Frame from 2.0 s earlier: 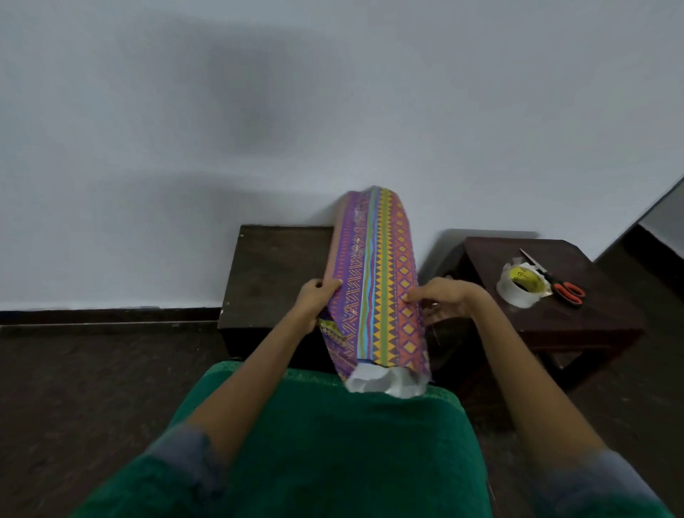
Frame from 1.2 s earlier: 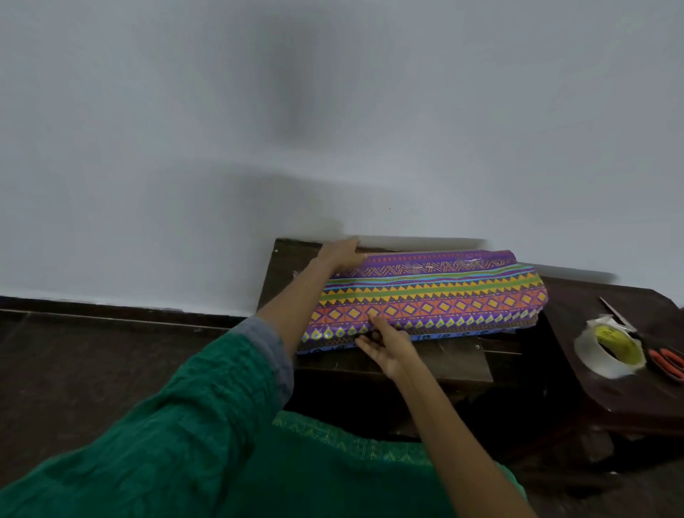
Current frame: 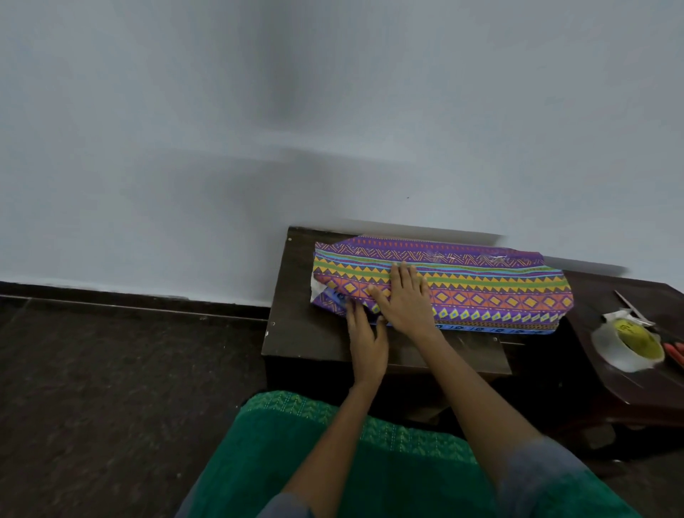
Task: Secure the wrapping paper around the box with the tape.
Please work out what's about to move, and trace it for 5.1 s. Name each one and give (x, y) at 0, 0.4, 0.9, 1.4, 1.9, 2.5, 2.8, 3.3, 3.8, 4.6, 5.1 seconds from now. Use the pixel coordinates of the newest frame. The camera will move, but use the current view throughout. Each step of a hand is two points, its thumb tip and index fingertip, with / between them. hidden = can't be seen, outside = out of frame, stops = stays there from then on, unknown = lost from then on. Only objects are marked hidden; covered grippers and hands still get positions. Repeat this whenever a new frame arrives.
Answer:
long box wrapped in colorful patterned paper: (442, 286) (445, 286) (445, 286) (442, 285) (423, 284) (414, 282) (415, 284) (421, 289) (427, 288) stops
left hand: (378, 316)/(354, 297) (384, 319)/(353, 298) (369, 309)/(376, 301) (328, 272)/(316, 274) (336, 263)/(314, 240) (485, 348)/(486, 300) (488, 348)/(488, 301) (432, 293)/(421, 272) (336, 287)/(312, 291) (324, 277)/(325, 284) (301, 261)/(302, 271)
right hand: (372, 286)/(396, 261) (372, 286)/(396, 262) (365, 288)/(395, 261) (384, 277)/(392, 263) (534, 299)/(548, 315) (514, 307)/(500, 304) (510, 311)/(498, 309) (512, 308)/(517, 319) (365, 265)/(370, 255) (332, 277)/(354, 250) (335, 275)/(356, 248)

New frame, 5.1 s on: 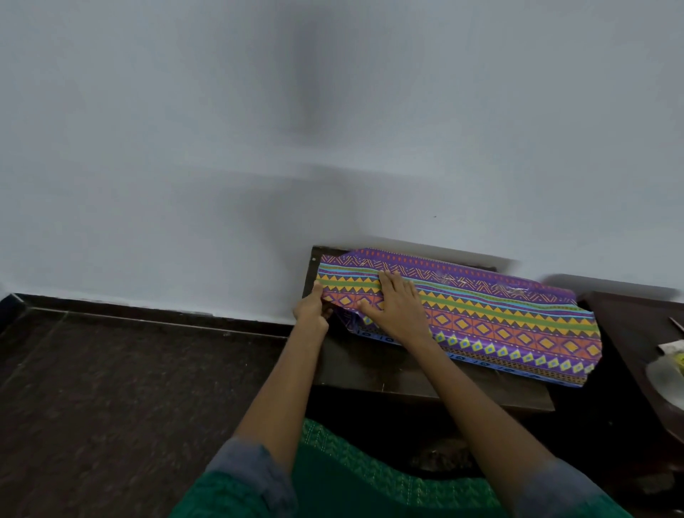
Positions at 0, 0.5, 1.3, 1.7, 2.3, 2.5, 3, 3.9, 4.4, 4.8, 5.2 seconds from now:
long box wrapped in colorful patterned paper: (457, 315) (456, 311) (456, 312) (457, 310) (457, 301) (456, 301) (456, 301) (459, 301) stops
left hand: (324, 283)/(325, 292) (349, 352)/(355, 326) (305, 301)/(285, 282) (373, 282)/(366, 263) (349, 282)/(344, 280) (339, 289)/(348, 283) (332, 290)/(332, 294) (338, 293)/(340, 300) (347, 298)/(345, 297) (353, 298)/(346, 289) (364, 287)/(363, 276)
right hand: (359, 299)/(381, 270) (361, 299)/(382, 270) (362, 300)/(382, 271) (367, 301)/(383, 270) (381, 316)/(379, 281) (376, 310)/(368, 282) (374, 309)/(371, 285) (375, 310)/(372, 286) (373, 309)/(366, 293) (367, 312)/(372, 303) (369, 316)/(369, 291)

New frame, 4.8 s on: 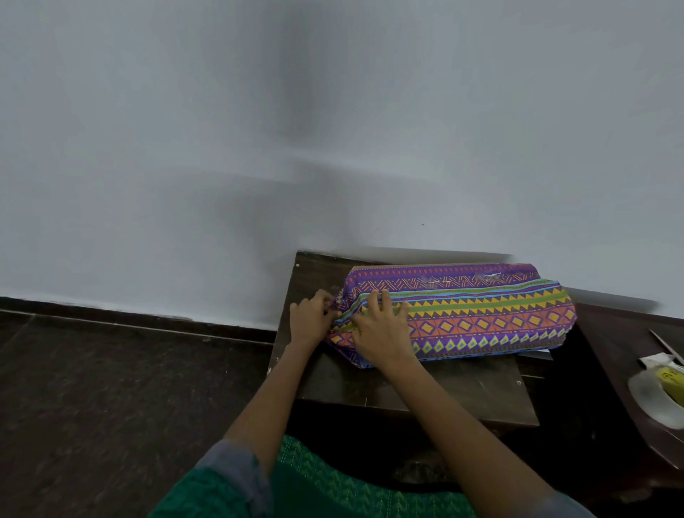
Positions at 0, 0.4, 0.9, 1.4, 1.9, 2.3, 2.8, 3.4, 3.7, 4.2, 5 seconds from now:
left hand: (337, 308)/(331, 298) (348, 298)/(348, 286) (355, 306)/(364, 299) (328, 293)/(334, 291) (333, 305)/(324, 302) (338, 308)/(335, 307) (323, 313)/(318, 301) (353, 331)/(344, 299) (345, 327)/(331, 296) (327, 320)/(297, 313) (354, 341)/(352, 335)

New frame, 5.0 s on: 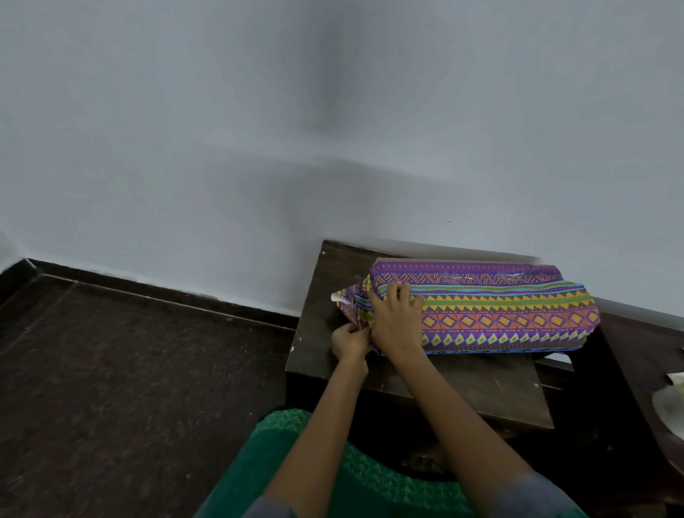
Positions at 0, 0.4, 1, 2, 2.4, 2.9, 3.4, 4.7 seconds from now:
long box wrapped in colorful patterned paper: (471, 307) (467, 305) (466, 306) (468, 308) (483, 347) (481, 337) (483, 339) (470, 341)
left hand: (374, 330)/(372, 324) (377, 331)/(378, 322) (378, 334)/(361, 321) (377, 328)/(375, 332) (349, 309)/(354, 315) (349, 299)/(351, 308) (350, 299)/(351, 307) (355, 297)/(345, 300)
right hand: (374, 316)/(376, 290) (375, 311)/(375, 283) (389, 295)/(396, 269) (382, 305)/(382, 282) (386, 290)/(392, 281) (352, 266)/(376, 272) (361, 264)/(369, 269) (353, 288)/(362, 289)

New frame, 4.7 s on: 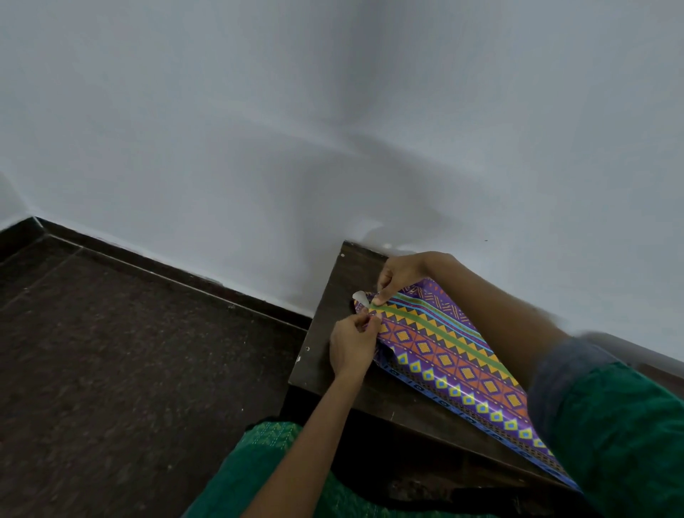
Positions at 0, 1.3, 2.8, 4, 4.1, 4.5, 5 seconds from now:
long box wrapped in colorful patterned paper: (500, 382) (509, 378) (511, 387) stops
left hand: (375, 312)/(362, 312) (381, 339)/(353, 338) (373, 336)/(360, 334) (365, 321)/(369, 320) (362, 320)/(369, 325) (384, 314)/(378, 321) (379, 318)/(380, 324)
right hand: (373, 302)/(383, 304) (384, 317)/(378, 287) (381, 308)/(383, 295) (374, 301)/(389, 307) (374, 304)/(388, 308) (374, 305)/(386, 309) (374, 312)/(387, 314)

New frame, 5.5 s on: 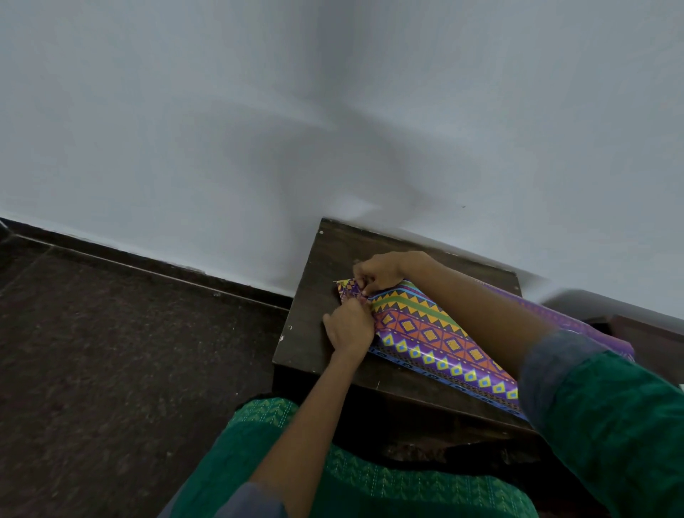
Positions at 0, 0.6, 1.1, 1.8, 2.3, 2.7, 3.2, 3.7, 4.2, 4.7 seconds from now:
long box wrapped in colorful patterned paper: (498, 346) (503, 340) (506, 339) (509, 334) (506, 335) (507, 335) (508, 334) (513, 335) (515, 338) (518, 339)
left hand: (363, 298)/(357, 303) (428, 338)/(383, 298) (430, 344)/(396, 317) (434, 339)/(393, 307) (368, 311)/(341, 300) (369, 309)/(366, 315) (373, 303)/(373, 310) (379, 302)/(381, 307) (410, 310)/(407, 311) (405, 309)/(408, 301)
right hand: (362, 291)/(362, 285) (369, 287)/(381, 244) (387, 277)/(392, 252) (393, 310)/(384, 309) (380, 307)/(384, 308) (382, 305)/(387, 307) (392, 305)/(378, 275) (403, 295)/(388, 266) (415, 295)/(398, 263) (413, 293)/(402, 261)

